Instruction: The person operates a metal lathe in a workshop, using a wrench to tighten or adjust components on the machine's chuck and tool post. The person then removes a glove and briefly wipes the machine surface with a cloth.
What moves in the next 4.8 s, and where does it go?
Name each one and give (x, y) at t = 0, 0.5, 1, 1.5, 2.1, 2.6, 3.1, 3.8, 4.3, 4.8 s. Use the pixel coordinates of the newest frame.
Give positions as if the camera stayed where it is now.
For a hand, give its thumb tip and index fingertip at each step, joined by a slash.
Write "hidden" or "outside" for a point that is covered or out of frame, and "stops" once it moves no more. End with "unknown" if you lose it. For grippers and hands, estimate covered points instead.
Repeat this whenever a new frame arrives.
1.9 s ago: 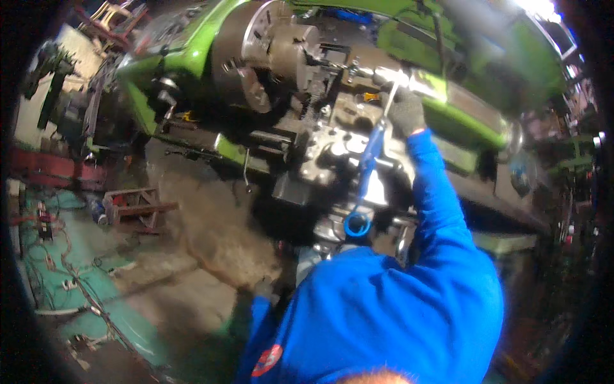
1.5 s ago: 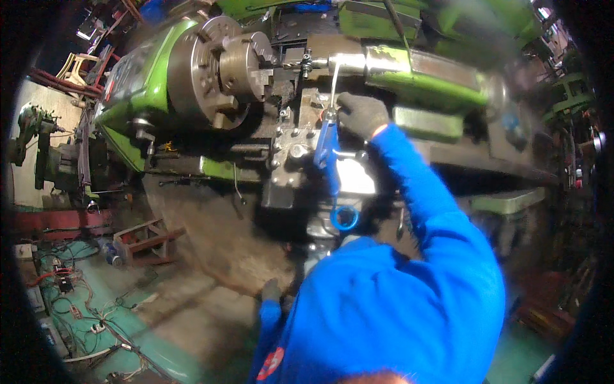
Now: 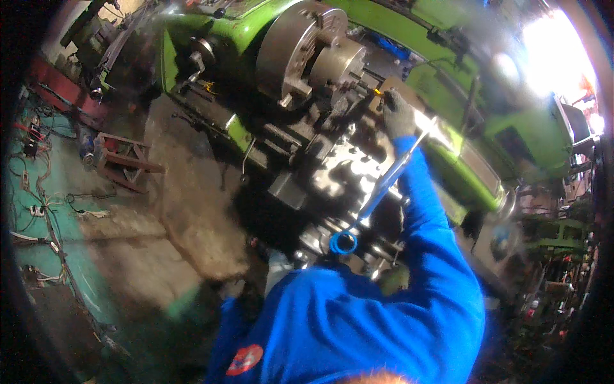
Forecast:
small yellow-handled brush: (378, 92) (382, 80) (394, 121) (387, 137) (378, 154) (378, 154) (378, 154) (378, 154) hidden hidden
lathe control lever with black knob: (245, 163) (245, 163) (245, 163) (245, 163) (248, 162) (241, 132) (257, 125) hidden hidden hidden
left hand: (243, 284)/(239, 276) (245, 280)/(239, 274) (248, 267)/(241, 260) (249, 195)/(242, 197) (250, 185)/(248, 183) (241, 127)/(247, 129) (361, 190)/(344, 137) (347, 162)/(337, 134) (341, 146)/(339, 133) (345, 140)/(338, 135)
right hand: (386, 101)/(390, 92) (392, 77)/(391, 77) (404, 119)/(409, 110) (389, 166)/(400, 148) (510, 214)/(515, 221) (516, 207)/(512, 207) (514, 201)/(508, 200) (507, 203)/(501, 199) (439, 173)/(444, 165) (404, 158)/(404, 156)

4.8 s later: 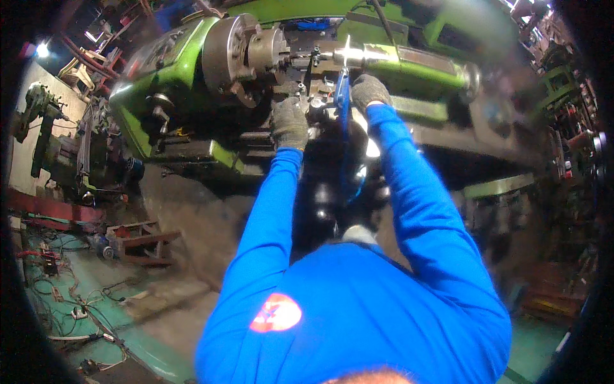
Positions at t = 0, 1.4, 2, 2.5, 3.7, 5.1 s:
left hand: (303, 100)/(297, 101) (265, 109)/(263, 103) (279, 113)/(277, 111) (276, 115)/(275, 112) (280, 115)/(278, 113) (283, 112)/(281, 110)
right hand: (355, 85)/(357, 85) (331, 86)/(333, 90) (329, 90)/(328, 90) (329, 91)/(328, 93) (330, 90)/(329, 92) (333, 88)/(333, 90)

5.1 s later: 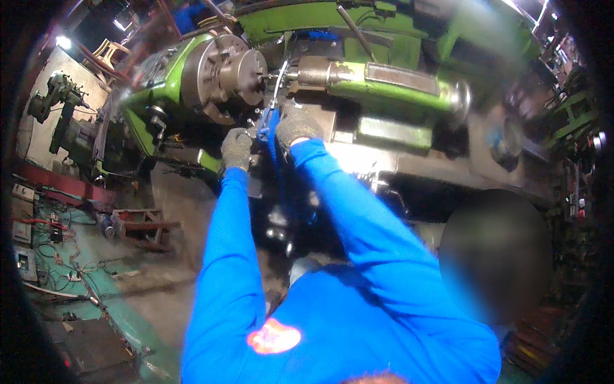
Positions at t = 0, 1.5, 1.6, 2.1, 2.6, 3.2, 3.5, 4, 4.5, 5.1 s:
blue air blow gun: (269, 124) (269, 124) (269, 124) (269, 124) (269, 124) (269, 124) (269, 124) (263, 123) (306, 114) (343, 74)
lathe control lever with black knob: hidden hidden hidden hidden hidden hidden (228, 176) (219, 176) (227, 188) (196, 163)
left hand: (245, 136)/(245, 133) (256, 245)/(257, 245) (254, 248)/(255, 247) (254, 230)/(254, 229) (244, 201)/(245, 206) (233, 194)/(230, 192) (231, 189)/(229, 185) (220, 182)/(219, 183) (241, 210)/(238, 203) (242, 138)/(239, 122)
right hand: (281, 116)/(287, 117) (295, 115)/(307, 113) (293, 116)/(304, 114) (310, 123)/(311, 120) (309, 122)/(308, 120) (304, 121)/(303, 121) (303, 117)/(309, 113) (255, 145)/(281, 120) (298, 125)/(313, 108) (337, 79)/(342, 74)

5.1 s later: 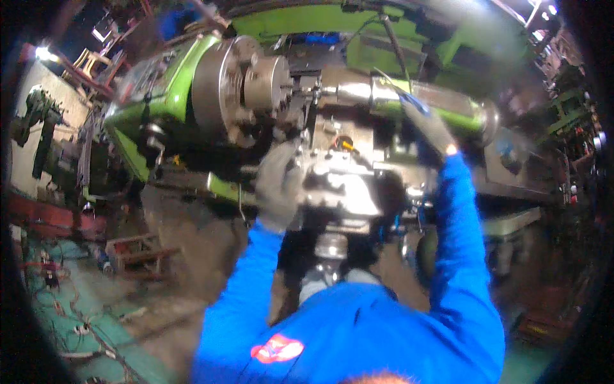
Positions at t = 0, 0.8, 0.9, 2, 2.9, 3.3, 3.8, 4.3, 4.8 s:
blue air blow gun: (413, 103) hidden hidden (321, 107) (317, 113) (338, 92) (336, 90) (317, 110) (316, 115)
left hand: (299, 171)/(293, 151) (362, 155)/(358, 144) (363, 157)/(357, 146) (344, 184)/(327, 173) (341, 184)/(323, 172) (340, 184)/(323, 174) (339, 184)/(322, 174) (336, 184)/(321, 170) (337, 183)/(321, 168)
right hand: (404, 107)/(401, 99) (363, 126)/(353, 112) (365, 126)/(355, 112) (314, 115)/(324, 110) (307, 118)/(320, 116) (325, 100)/(318, 99) (321, 93)/(321, 98) (312, 116)/(321, 111) (313, 119)/(322, 117)

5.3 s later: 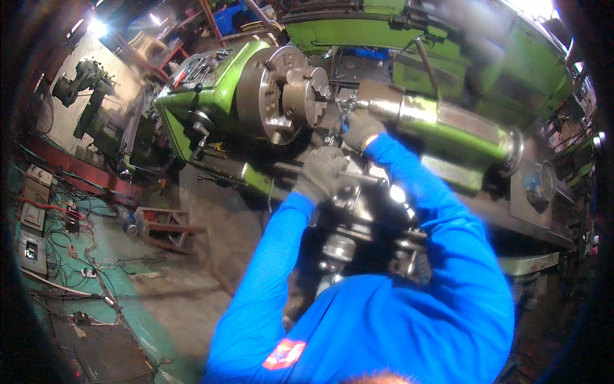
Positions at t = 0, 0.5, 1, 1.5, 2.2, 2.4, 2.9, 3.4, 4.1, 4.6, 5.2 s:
blue air blow gun: (344, 124) (345, 127) (343, 129) (340, 129) (353, 118) (356, 117) (366, 116) (360, 165) stops
small yellow-handled brush: hidden hidden hidden hidden hidden hidden hidden (355, 151) (368, 131) (376, 119) (354, 95)
lathe control lever with black knob: hidden hidden hidden hidden hidden hidden hidden (256, 190) (274, 199) (265, 189) (266, 193)
left hand: (355, 185)/(340, 171) (352, 186)/(340, 170) (353, 185)/(340, 170) (352, 185)/(340, 170) (352, 187)/(341, 171) (352, 186)/(340, 171) (354, 186)/(342, 171) (290, 186)/(291, 182) (274, 209)/(275, 210) (268, 191)/(262, 184) (282, 289)/(277, 285)
right hand: (346, 129)/(351, 122) (347, 133)/(354, 127) (346, 137)/(354, 130) (344, 138)/(351, 128) (343, 122)/(354, 122) (345, 120)/(356, 120) (356, 119)/(365, 114) (375, 174)/(391, 140) (373, 153)/(383, 152) (387, 114)/(391, 111) (360, 92)/(364, 90)

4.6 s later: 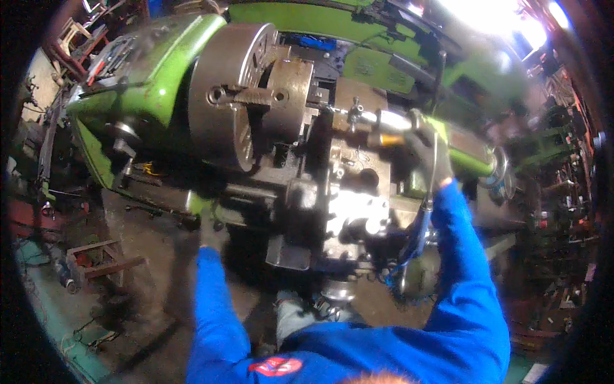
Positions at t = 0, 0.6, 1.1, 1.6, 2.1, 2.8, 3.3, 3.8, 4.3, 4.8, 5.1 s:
small yellow-handled brush: (388, 140) (347, 102) (347, 104) hidden hidden hidden hidden (375, 140) (344, 103) (342, 115) (343, 101)
left hand: (222, 220)/(211, 210) (257, 322)/(248, 319) (257, 303)/(251, 291) (258, 310)/(250, 298) (309, 234)/(297, 213) (351, 222)/(359, 202) (359, 222)/(361, 203) (363, 226)/(364, 201) stops
right hand: (404, 136)/(404, 131) (359, 99)/(362, 97) (363, 101)/(364, 96) (360, 95)/(363, 90) (364, 92)/(365, 90) (379, 165)/(380, 161) (372, 172)/(372, 167) (395, 138)/(390, 134) (358, 108)/(358, 98) (358, 129)/(355, 113) (357, 114)/(357, 99)

